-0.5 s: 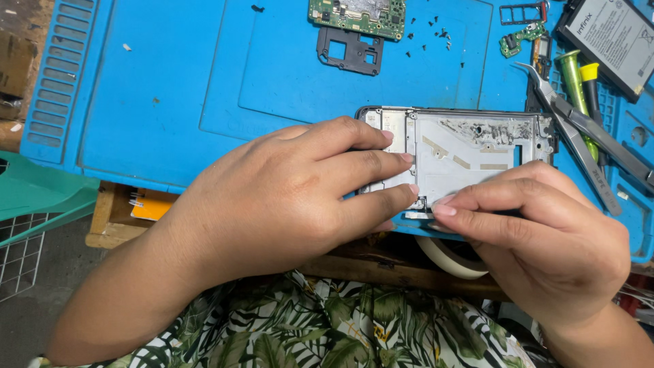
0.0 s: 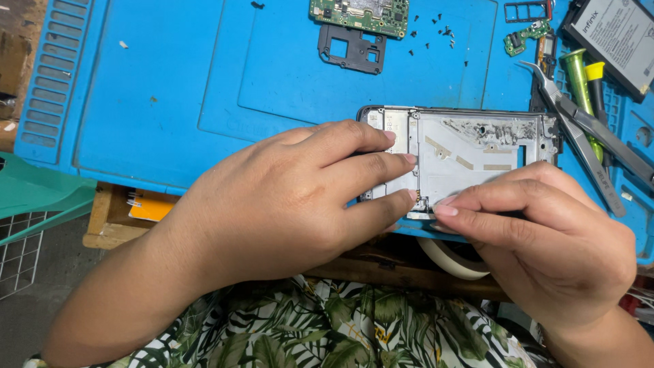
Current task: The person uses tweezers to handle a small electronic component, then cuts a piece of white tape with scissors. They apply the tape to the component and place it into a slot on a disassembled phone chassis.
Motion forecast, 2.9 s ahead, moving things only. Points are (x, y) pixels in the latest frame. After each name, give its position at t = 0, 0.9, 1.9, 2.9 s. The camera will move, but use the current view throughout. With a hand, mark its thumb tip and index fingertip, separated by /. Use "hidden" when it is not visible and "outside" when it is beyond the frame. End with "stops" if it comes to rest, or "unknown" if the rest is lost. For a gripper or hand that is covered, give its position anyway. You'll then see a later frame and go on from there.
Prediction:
left hand: (384, 217)/(406, 192) (378, 220)/(390, 186) (382, 222)/(393, 191) (386, 226)/(397, 191)
right hand: (454, 221)/(449, 206) (441, 223)/(439, 202) (436, 233)/(451, 197) (443, 226)/(440, 200)

